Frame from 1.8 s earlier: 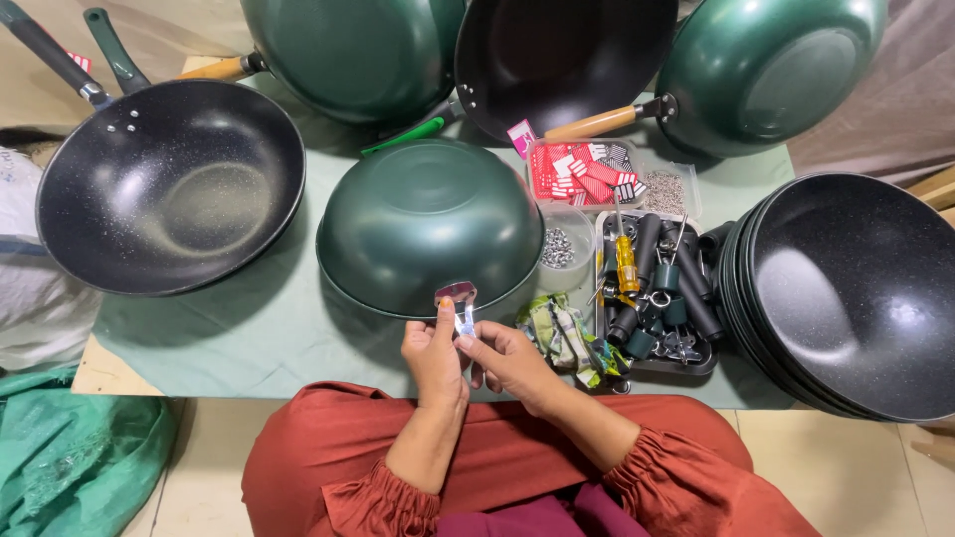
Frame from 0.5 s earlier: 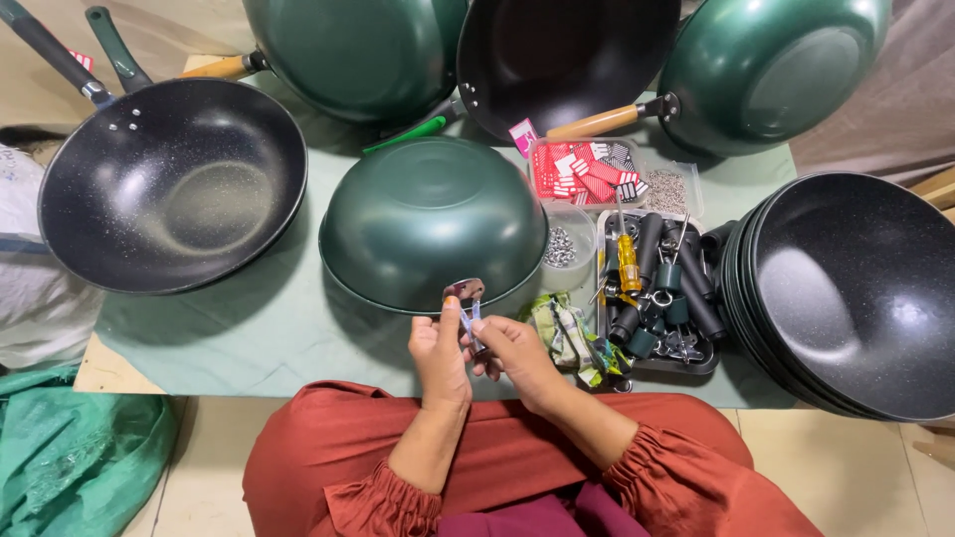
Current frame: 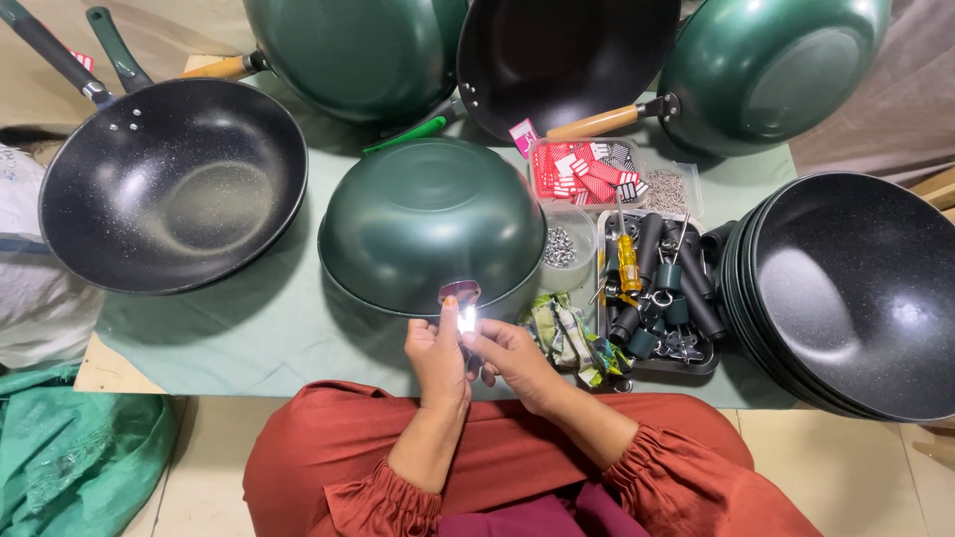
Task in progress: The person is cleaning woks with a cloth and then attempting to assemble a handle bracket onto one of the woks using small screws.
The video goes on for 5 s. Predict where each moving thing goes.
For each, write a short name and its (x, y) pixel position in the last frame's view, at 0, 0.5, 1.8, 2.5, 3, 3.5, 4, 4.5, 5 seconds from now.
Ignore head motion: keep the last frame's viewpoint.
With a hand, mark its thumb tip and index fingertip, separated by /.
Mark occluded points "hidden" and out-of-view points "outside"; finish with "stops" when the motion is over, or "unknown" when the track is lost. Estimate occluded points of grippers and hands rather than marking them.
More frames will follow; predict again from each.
shiny metal handle bracket: (463, 303) (463, 302) (460, 298) (458, 300) (498, 273) (461, 297) (459, 302) (463, 295) (482, 280)
left hand: (453, 304)/(445, 304) (450, 306)/(445, 306) (442, 296)/(449, 322) (443, 300)/(444, 313) (440, 307)/(439, 299) (445, 300)/(446, 319) (446, 300)/(446, 311) (434, 304)/(441, 312) (427, 306)/(443, 305)
right hand: (462, 335)/(463, 349) (465, 331)/(464, 348) (464, 326)/(458, 340) (464, 330)/(460, 339) (503, 298)/(489, 302) (465, 325)/(458, 332) (462, 330)/(456, 339) (472, 322)/(463, 329) (489, 307)/(476, 310)

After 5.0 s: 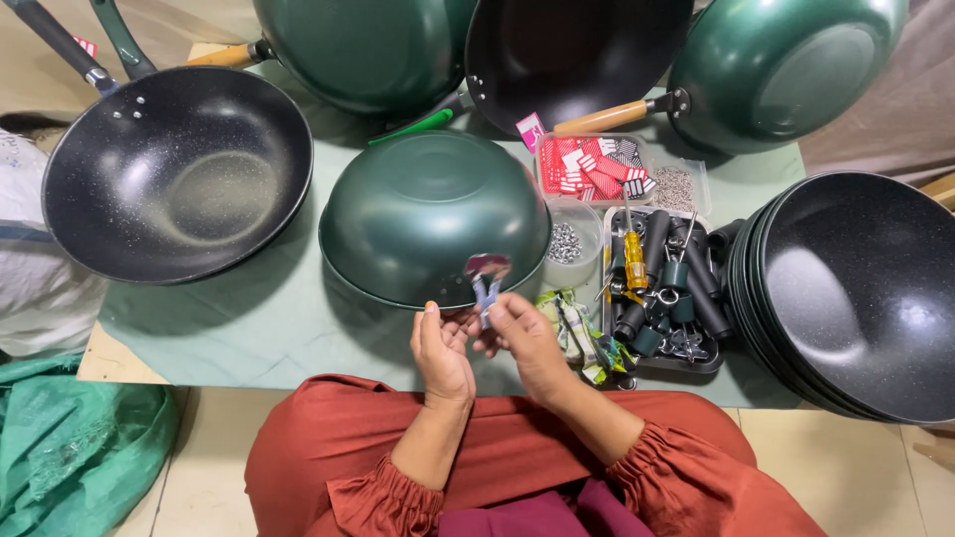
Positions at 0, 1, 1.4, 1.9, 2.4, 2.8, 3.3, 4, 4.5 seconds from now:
shiny metal handle bracket: (486, 277) (475, 285) (462, 298) (462, 299) (484, 281) (462, 296) (463, 298) (484, 280) (475, 286)
left hand: (431, 302)/(446, 301) (437, 305)/(449, 308) (444, 304)/(447, 306) (444, 306)/(447, 307) (431, 302)/(449, 302) (449, 299)/(449, 297) (450, 300)/(449, 296) (430, 299)/(444, 304) (427, 301)/(448, 308)
right hand: (493, 305)/(480, 307) (488, 308)/(475, 315) (470, 323)/(462, 333) (468, 324)/(462, 335) (495, 305)/(481, 313) (467, 322)/(463, 334) (464, 323)/(459, 335) (494, 299)/(479, 309) (488, 308)/(475, 316)

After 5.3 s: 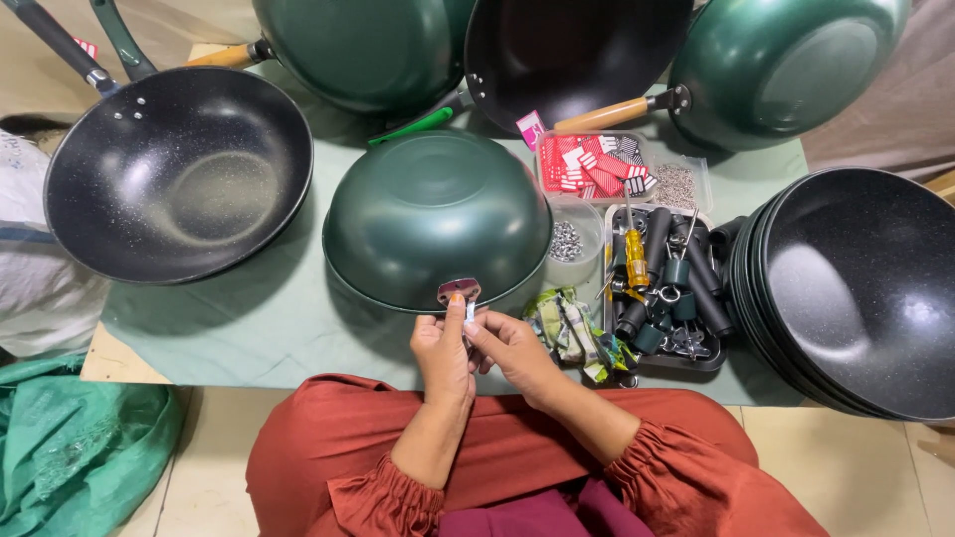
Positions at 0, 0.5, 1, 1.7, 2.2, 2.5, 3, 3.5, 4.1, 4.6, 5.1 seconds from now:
green wok without handle: (436, 221) (435, 220) (434, 220) (434, 217) (432, 217) (430, 218) (430, 215) (425, 203) (424, 211) stops
shiny metal handle bracket: (464, 298) (463, 297) (463, 302) (458, 300) (457, 299) (456, 297) (452, 289) (450, 275) (445, 278) (446, 277) (457, 284)
small silver screw: hidden hidden hidden hidden hidden hidden (589, 201) (533, 236) (512, 247) hidden hidden
left hand: (455, 298)/(451, 297) (453, 299)/(449, 299) (453, 296)/(446, 295) (449, 292)/(440, 289) (448, 290)/(440, 287) (448, 289)/(438, 287) (443, 281)/(435, 279) (441, 271)/(436, 265) (436, 268)/(430, 267) (440, 269)/(433, 267) (450, 275)/(443, 271)
right hand: (467, 324)/(462, 338) (467, 324)/(460, 336) (573, 239)/(566, 233) (577, 232)/(574, 237) (577, 237)/(575, 239) (581, 233)/(576, 229) (594, 211)/(595, 200) (540, 237)/(545, 215) (522, 252)/(521, 237) (475, 293)/(472, 277) (468, 288)/(478, 257)

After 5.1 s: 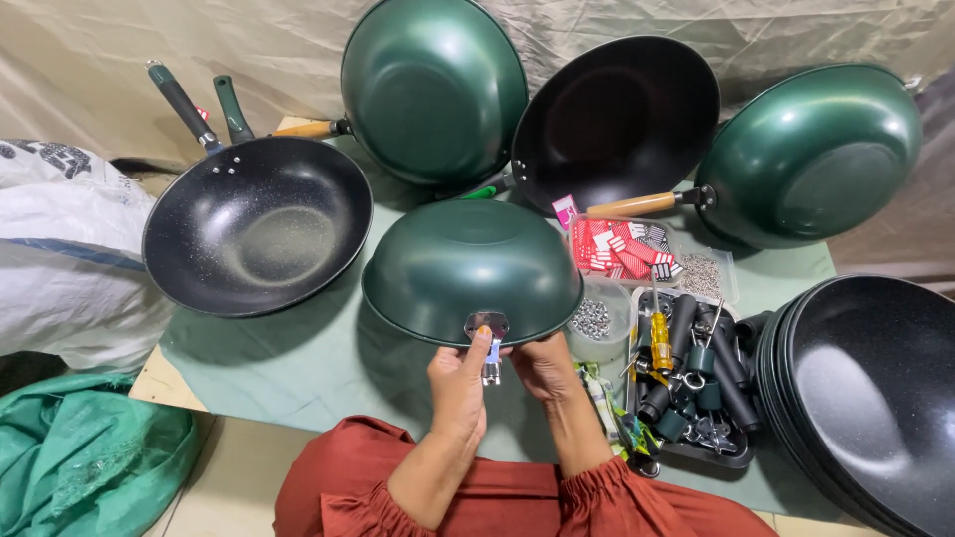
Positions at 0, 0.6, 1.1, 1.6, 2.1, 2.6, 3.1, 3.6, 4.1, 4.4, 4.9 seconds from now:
right hand: (500, 345)/(512, 317) (500, 343)/(515, 318) (502, 345)/(515, 319) (521, 355)/(524, 319) (534, 351)/(531, 303) (528, 331)/(526, 311) (526, 330)/(525, 312) (524, 329)/(524, 312) (533, 330)/(532, 313) (528, 334)/(527, 321) (653, 276)/(651, 257)

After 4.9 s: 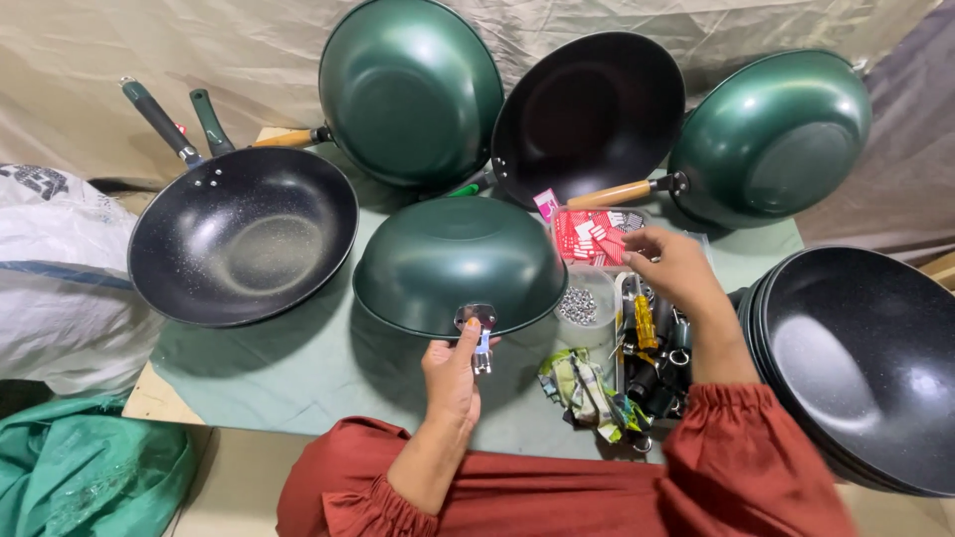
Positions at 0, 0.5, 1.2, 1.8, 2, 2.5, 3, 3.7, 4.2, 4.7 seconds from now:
right hand: (629, 262)/(626, 244) (598, 294)/(592, 295) (586, 299)/(584, 301) (594, 286)/(590, 289) (589, 291)/(584, 293) (569, 305)/(568, 302) (561, 308)/(571, 301) (565, 315)/(572, 309) (581, 294)/(584, 293) (521, 304)/(519, 294)

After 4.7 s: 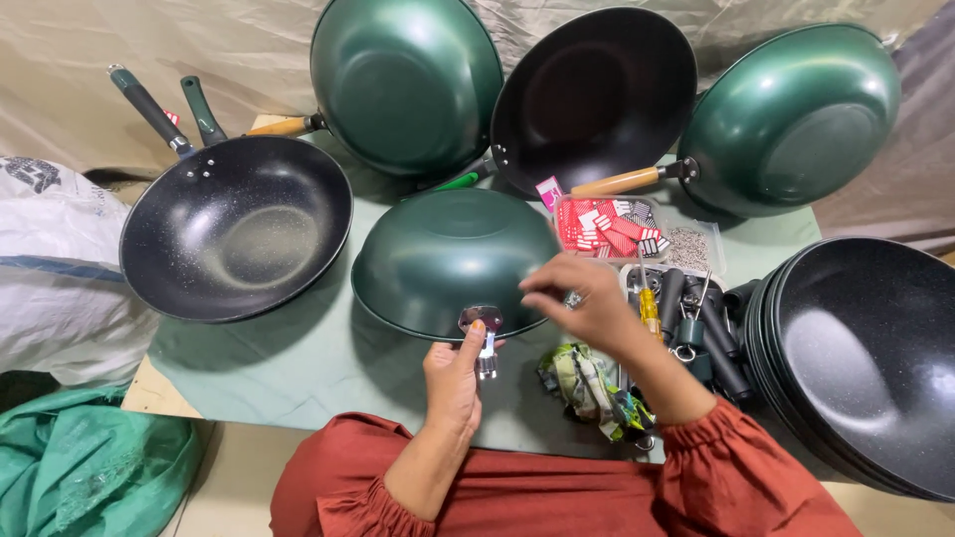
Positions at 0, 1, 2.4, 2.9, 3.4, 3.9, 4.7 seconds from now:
small silver nut: (522, 292) (493, 321) (492, 323) hidden hidden hidden hidden
right hand: (523, 296)/(521, 287) (497, 326)/(499, 324) stops

